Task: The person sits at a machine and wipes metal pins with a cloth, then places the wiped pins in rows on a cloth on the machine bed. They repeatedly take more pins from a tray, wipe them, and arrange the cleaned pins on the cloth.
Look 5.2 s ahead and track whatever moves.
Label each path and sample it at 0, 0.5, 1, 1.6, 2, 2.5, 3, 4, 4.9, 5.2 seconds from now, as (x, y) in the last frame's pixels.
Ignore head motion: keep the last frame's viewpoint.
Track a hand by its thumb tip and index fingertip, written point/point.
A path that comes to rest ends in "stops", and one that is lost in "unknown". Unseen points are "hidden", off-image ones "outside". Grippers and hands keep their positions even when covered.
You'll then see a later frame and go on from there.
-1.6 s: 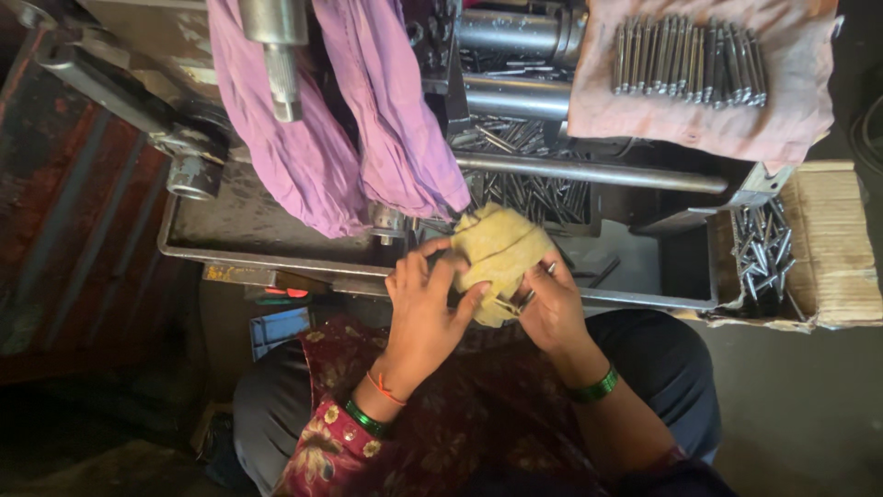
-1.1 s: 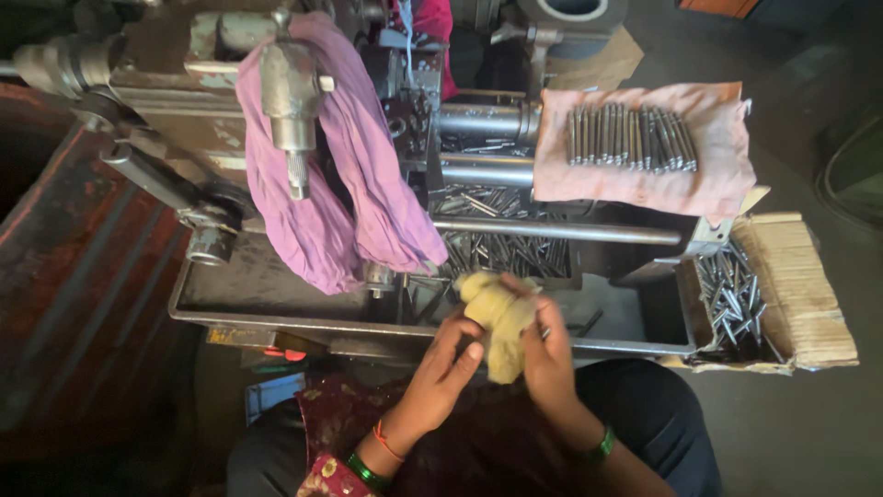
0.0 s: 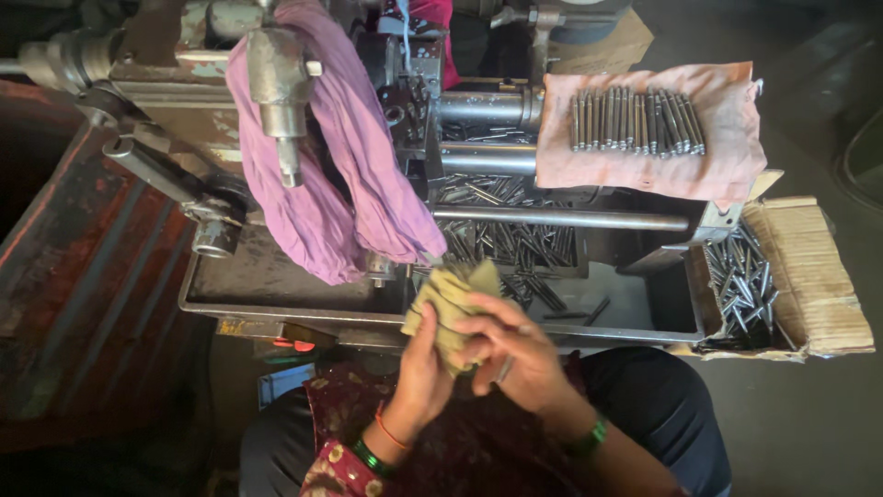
yellow wiping cloth: (453, 312) (448, 313) (452, 322) (439, 311) (432, 321) (429, 316) (427, 314) (439, 313) stops
steel pin: (504, 370) (527, 340) hidden hidden hidden hidden (519, 311) hidden hidden hidden
left hand: (423, 307)/(457, 289) (404, 306)/(432, 286) (419, 306)/(450, 296) (423, 305)/(426, 288) (430, 332)/(408, 311) (424, 323)/(410, 298) (416, 313)/(407, 294) (434, 311)/(418, 290) stops
right hand: (503, 327)/(476, 297) (531, 285)/(508, 272) (504, 296)/(478, 301) (542, 279)/(545, 275) (532, 285)/(534, 274) (527, 284)/(524, 273) (522, 284)/(518, 260) (433, 79)/(436, 75) stops

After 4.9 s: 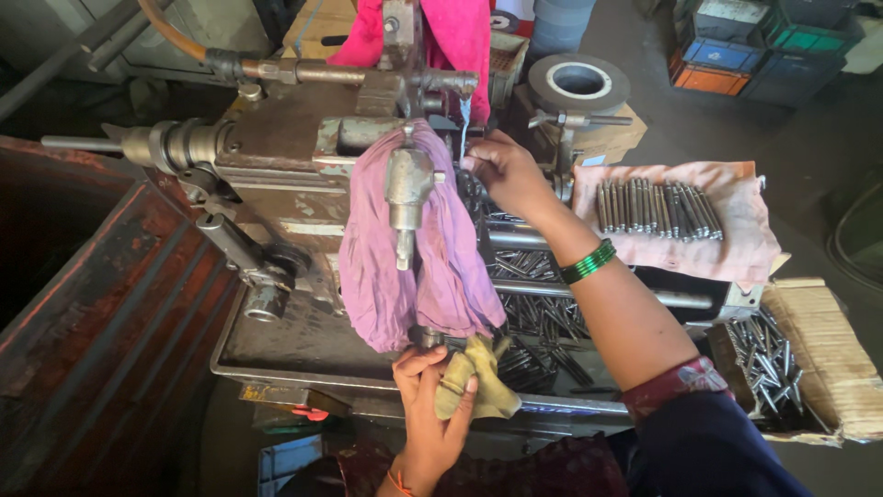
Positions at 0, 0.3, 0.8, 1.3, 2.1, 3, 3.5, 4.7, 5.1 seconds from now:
yellow wiping cloth: (475, 380) (473, 377) (474, 377) (474, 379) (474, 378) (475, 380) (474, 382) (500, 403) (492, 406)
steel pin: hidden hidden (499, 166) (475, 167) hidden hidden hidden hidden hidden
left hand: (472, 381)/(456, 360) (469, 379)/(456, 361) (466, 379)/(456, 363) (464, 379)/(454, 363) (467, 379)/(454, 363) (463, 382)/(455, 366) (465, 380)/(455, 362) (489, 399)/(478, 375) (468, 398)/(467, 380)
right hand: (466, 166)/(468, 163) (470, 166)/(474, 164) (527, 156)/(517, 152) (498, 166)/(486, 160) (504, 159)/(466, 147) (676, 187)/(681, 180) (712, 184)/(716, 183) (540, 383)/(531, 343) (596, 358)/(577, 335)

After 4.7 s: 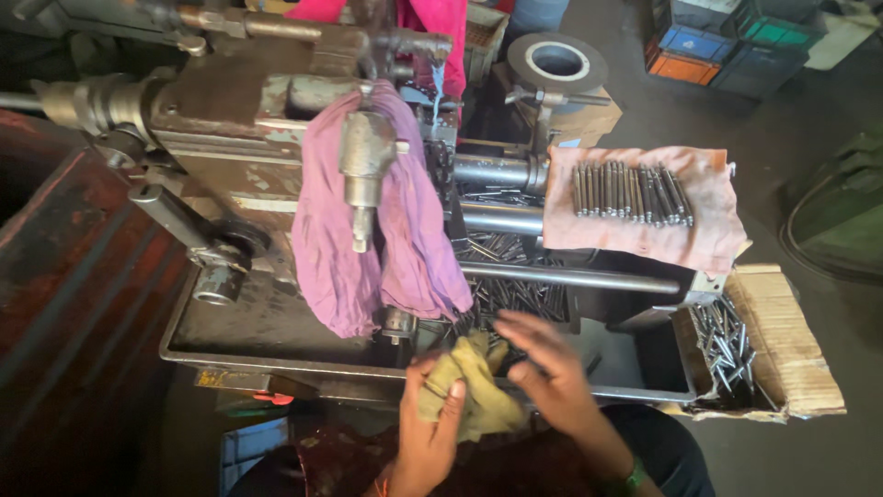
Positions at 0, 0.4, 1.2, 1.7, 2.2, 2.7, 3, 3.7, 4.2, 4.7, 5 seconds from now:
yellow wiping cloth: (469, 388) (461, 391) (457, 390) (446, 380) (506, 410) (535, 445) (535, 437) (488, 433) (495, 423) (488, 399) (476, 392)
left hand: (458, 383)/(447, 360) (437, 383)/(436, 364) (429, 379)/(430, 364) (409, 371)/(409, 349) (471, 384)/(458, 354) (501, 422)/(497, 378) (491, 411)/(487, 372) (494, 440)/(494, 417) (453, 403)/(469, 400) (462, 407)/(491, 391) (456, 401)/(459, 377)
right hand: (509, 367)/(502, 328) (565, 342)/(548, 319) (574, 351)/(557, 329) (486, 407)/(482, 372) (533, 376)/(524, 398) (535, 405)/(512, 343) (539, 400)/(515, 347) (496, 402)/(486, 393) (463, 446)/(451, 429) (504, 381)/(505, 363) (486, 414)/(453, 376)

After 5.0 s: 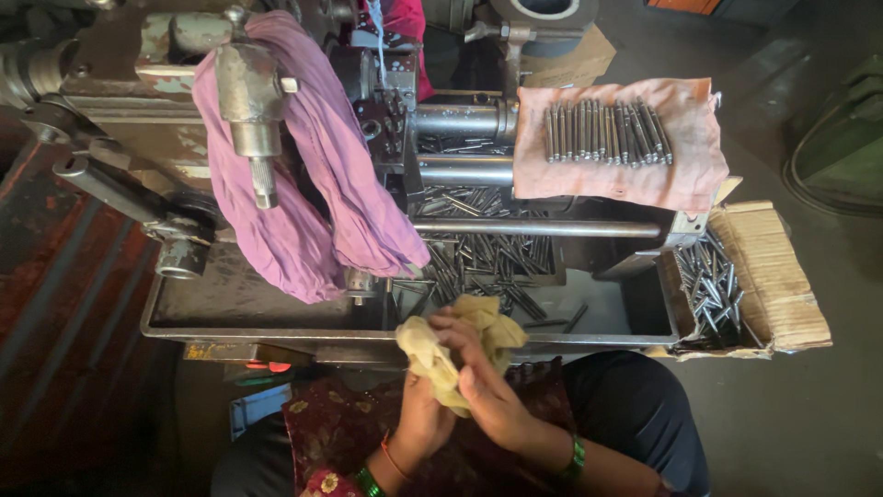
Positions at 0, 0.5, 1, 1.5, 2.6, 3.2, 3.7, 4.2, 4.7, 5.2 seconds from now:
yellow wiping cloth: (458, 348) (436, 347) (420, 334) (455, 362) (439, 367) (431, 380) (426, 366) (447, 361) (430, 365) (446, 370)
left hand: (441, 358)/(444, 334) (435, 345)/(423, 313) (414, 330)/(417, 310) (465, 381)/(469, 357) (465, 398)/(468, 348) (484, 387)/(444, 361) (378, 314)/(436, 305) (394, 322)/(441, 295) (424, 323)/(433, 310) (449, 329)/(454, 314)
right hand: (462, 368)/(432, 334) (436, 401)/(424, 336) (437, 399)/(433, 343) (444, 411)/(429, 387) (413, 471)/(417, 420) (411, 431)/(396, 391) (469, 346)/(457, 319) (483, 324)/(490, 309) (637, 155)/(635, 147) (638, 101)/(648, 97)

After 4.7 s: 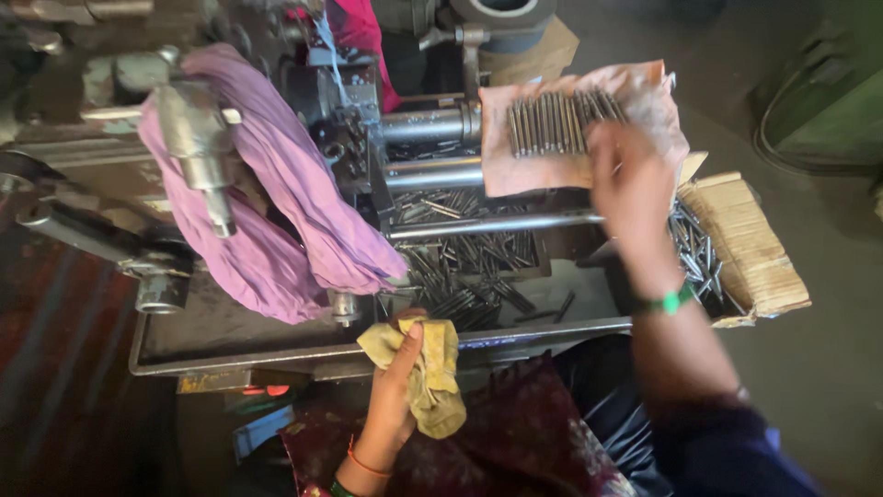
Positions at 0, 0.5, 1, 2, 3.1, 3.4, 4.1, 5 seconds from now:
yellow wiping cloth: (424, 370) (440, 373) (444, 373) (439, 373) (443, 369) (435, 369) (416, 350) (436, 365)
steel pin: hidden hidden (410, 96) (377, 105) hidden hidden hidden hidden
left hand: (414, 330)/(421, 315) (439, 333)/(443, 317) (442, 334)/(446, 323) (432, 332)/(438, 323) (434, 332)/(442, 323) (425, 329)/(435, 327) (374, 325)/(403, 304) (372, 328)/(428, 317)
right hand: (600, 142)/(597, 134) (598, 89)/(607, 84) (402, 106)/(409, 102) (404, 101)/(412, 108) (385, 103)/(360, 95) (392, 108)/(366, 95) (729, 257)/(728, 242) (702, 248)/(700, 246)

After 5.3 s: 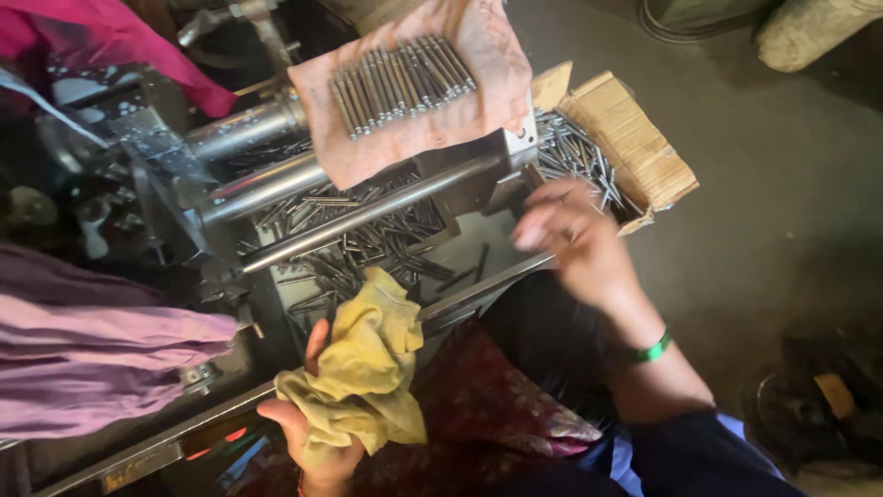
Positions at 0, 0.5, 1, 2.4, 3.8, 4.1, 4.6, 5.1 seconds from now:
yellow wiping cloth: (362, 367) (392, 387) (412, 371) (356, 369) (367, 370) (369, 366) (381, 361) (377, 363)
small bunch of steel pins: hidden hidden hidden hidden hidden (584, 178) (429, 352) hidden
left hand: (256, 405)/(328, 329) (393, 365)/(390, 339) (404, 360)/(404, 338) (340, 358)/(341, 343) (348, 361)/(348, 341) (346, 362)/(346, 340) (355, 357)/(370, 330) (388, 343)/(363, 323)
right hand: (539, 243)/(529, 243) (384, 354)/(382, 352) (484, 120)/(478, 120) (578, 193)/(586, 192) (555, 168)/(568, 163) (579, 150)/(585, 145) (424, 313)/(422, 313) (373, 330)/(369, 324)

